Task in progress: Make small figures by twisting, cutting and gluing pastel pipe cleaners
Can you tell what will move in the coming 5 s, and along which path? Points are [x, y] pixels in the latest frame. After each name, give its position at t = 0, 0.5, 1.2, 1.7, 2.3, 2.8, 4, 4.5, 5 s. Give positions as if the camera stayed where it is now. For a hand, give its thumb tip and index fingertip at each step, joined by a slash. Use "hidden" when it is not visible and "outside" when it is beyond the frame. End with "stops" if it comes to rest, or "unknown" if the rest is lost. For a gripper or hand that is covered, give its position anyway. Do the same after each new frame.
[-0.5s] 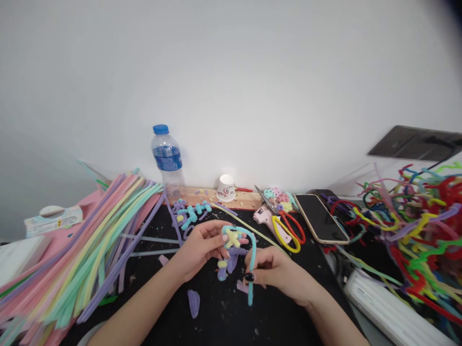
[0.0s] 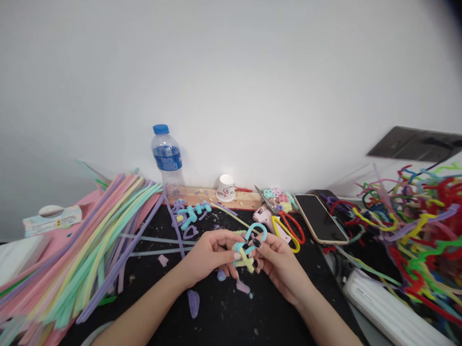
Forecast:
yellow and light blue pipe cleaner figure: [243, 256] [245, 258] [246, 258] [243, 253] [240, 249] [245, 257] [221, 222] [235, 234] [241, 245]
left hand: [244, 256]/[245, 244] [244, 256]/[243, 248] [245, 254]/[243, 247] [242, 250]/[241, 244] [240, 249]/[239, 240] [239, 254]/[246, 248] [220, 220]/[215, 217] [234, 235]/[236, 230] [238, 246]/[242, 248]
right hand: [255, 242]/[251, 245] [254, 249]/[251, 252] [255, 239]/[245, 234] [252, 242]/[245, 242] [253, 247]/[256, 246] [244, 261]/[242, 247] [237, 272]/[241, 275] [241, 263]/[244, 275] [240, 257]/[246, 260]

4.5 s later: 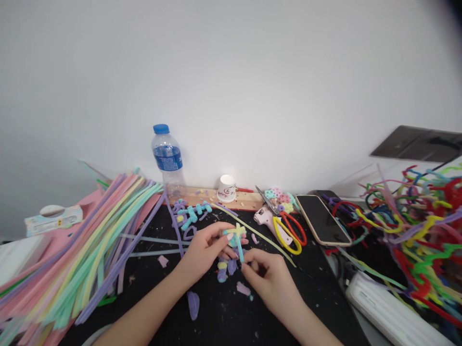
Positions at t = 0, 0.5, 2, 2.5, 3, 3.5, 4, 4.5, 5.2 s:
yellow and light blue pipe cleaner figure: [235, 235] [242, 246] [237, 249] [241, 242] [233, 235] [243, 252] [242, 249] [237, 243] [243, 252]
left hand: [234, 236]/[237, 231] [239, 247]/[243, 249] [238, 242]/[237, 251] [243, 247]/[244, 246] [234, 234]/[234, 245] [241, 250]/[238, 261] [240, 247]/[235, 260] [237, 238]/[232, 252] [242, 247]/[240, 256]
right hand: [242, 264]/[245, 277] [241, 259]/[247, 261] [246, 254]/[251, 268] [249, 246]/[253, 261] [244, 254]/[241, 263] [256, 249]/[247, 246] [257, 242]/[252, 241] [251, 253]/[237, 252] [253, 261]/[248, 237]

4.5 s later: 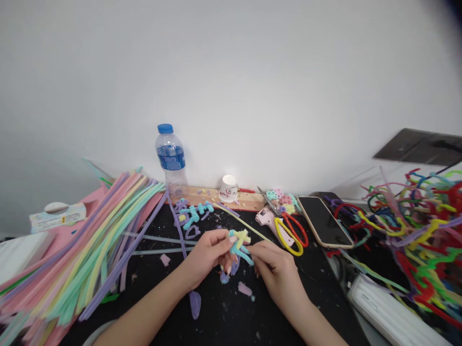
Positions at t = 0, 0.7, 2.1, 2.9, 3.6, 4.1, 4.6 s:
yellow and light blue pipe cleaner figure: [239, 243] [244, 252] [241, 253] [245, 263] [244, 255] stops
left hand: [239, 238]/[234, 252] [243, 247]/[242, 256] [241, 249]/[232, 259] [242, 261]/[231, 266] [245, 255]/[245, 248] [246, 259]/[251, 248] [245, 259]/[247, 250]
right hand: [253, 253]/[239, 252] [254, 261]/[249, 237] [256, 257]/[258, 264] [271, 242]/[271, 251] [251, 257]/[252, 265] [251, 256]/[250, 262] [254, 251]/[254, 258]

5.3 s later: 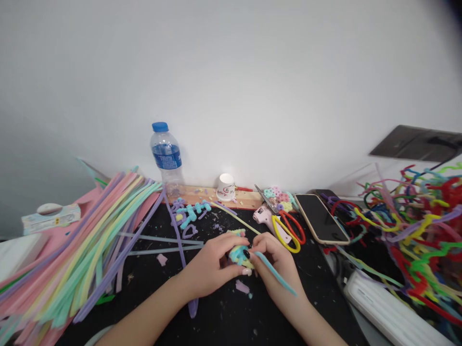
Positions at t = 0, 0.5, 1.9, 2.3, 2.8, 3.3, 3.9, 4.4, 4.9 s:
yellow and light blue pipe cleaner figure: [240, 257] [245, 262] [245, 256] [246, 257] [239, 252] [236, 246] [230, 237] [229, 229] [233, 235]
left hand: [246, 271]/[251, 246] [243, 255]/[243, 256] [248, 259]/[236, 252] [247, 258]/[247, 254] [243, 246]/[234, 251] [244, 253]/[237, 247] [238, 241]/[234, 239] [233, 234]/[236, 230] [236, 240]/[237, 236]
right hand: [249, 252]/[254, 262] [246, 246]/[253, 258] [247, 256]/[257, 260] [250, 256]/[258, 260] [251, 255]/[260, 262] [249, 252]/[257, 265] [254, 246]/[250, 255] [249, 249]/[247, 251] [248, 254]/[247, 263]

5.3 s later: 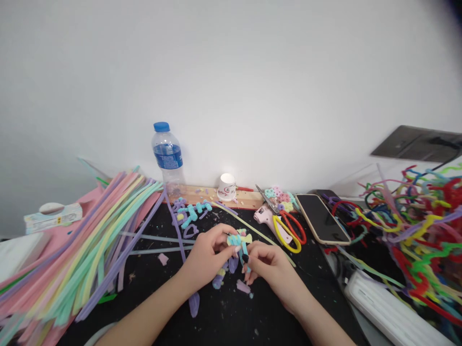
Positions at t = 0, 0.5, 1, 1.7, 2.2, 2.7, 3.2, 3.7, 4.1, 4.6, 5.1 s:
yellow and light blue pipe cleaner figure: [238, 241] [239, 246] [241, 251] [244, 263] [244, 259] [249, 273] [251, 276] [252, 278] [251, 277] [250, 273] [255, 256]
left hand: [238, 247]/[237, 239] [239, 249]/[237, 247] [238, 254]/[240, 254] [237, 261]/[244, 266] [238, 258]/[243, 262] [243, 269]/[248, 274] [248, 281]/[255, 272] [254, 287]/[257, 275] [254, 286]/[258, 273] [253, 281]/[254, 268] [248, 260]/[254, 243]
right hand: [243, 258]/[249, 274] [242, 257]/[247, 273] [249, 245]/[247, 245] [245, 248]/[245, 256] [251, 242]/[248, 251] [246, 254]/[248, 263] [249, 251]/[253, 260] [257, 236]/[264, 249] [260, 234]/[259, 246] [249, 248]/[258, 263] [262, 235]/[265, 250]

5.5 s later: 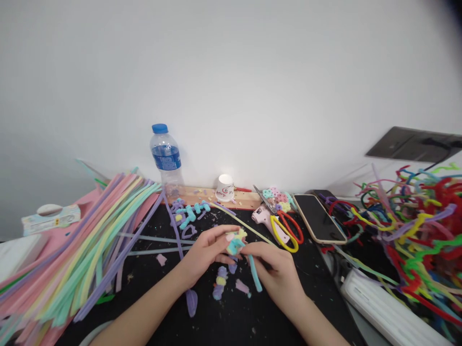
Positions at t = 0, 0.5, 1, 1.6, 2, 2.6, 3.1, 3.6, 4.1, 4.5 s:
yellow and light blue pipe cleaner figure: [235, 243] [233, 240] [229, 237] [234, 241] [232, 243] [233, 242] [236, 248] [229, 231] [226, 227] [217, 219]
scissors with red and yellow handles: [279, 220] [279, 220] [279, 220] [279, 220] [279, 220] [279, 220] [279, 220] [276, 217] [276, 217] [288, 215]
left hand: [234, 235]/[241, 229] [237, 237]/[237, 250] [229, 228]/[225, 243] [234, 247]/[237, 240] [237, 246]/[233, 254] [238, 242]/[239, 241] [239, 248]/[240, 255] [228, 229]/[232, 228] [224, 224]/[224, 221] [217, 218]/[215, 217]
right hand: [251, 255]/[239, 254] [244, 259]/[236, 258] [242, 267]/[228, 260] [241, 254]/[243, 254] [237, 260]/[243, 269] [242, 253]/[248, 262] [250, 247]/[252, 245] [283, 228]/[285, 214] [283, 233]/[284, 217] [287, 226]/[290, 222]

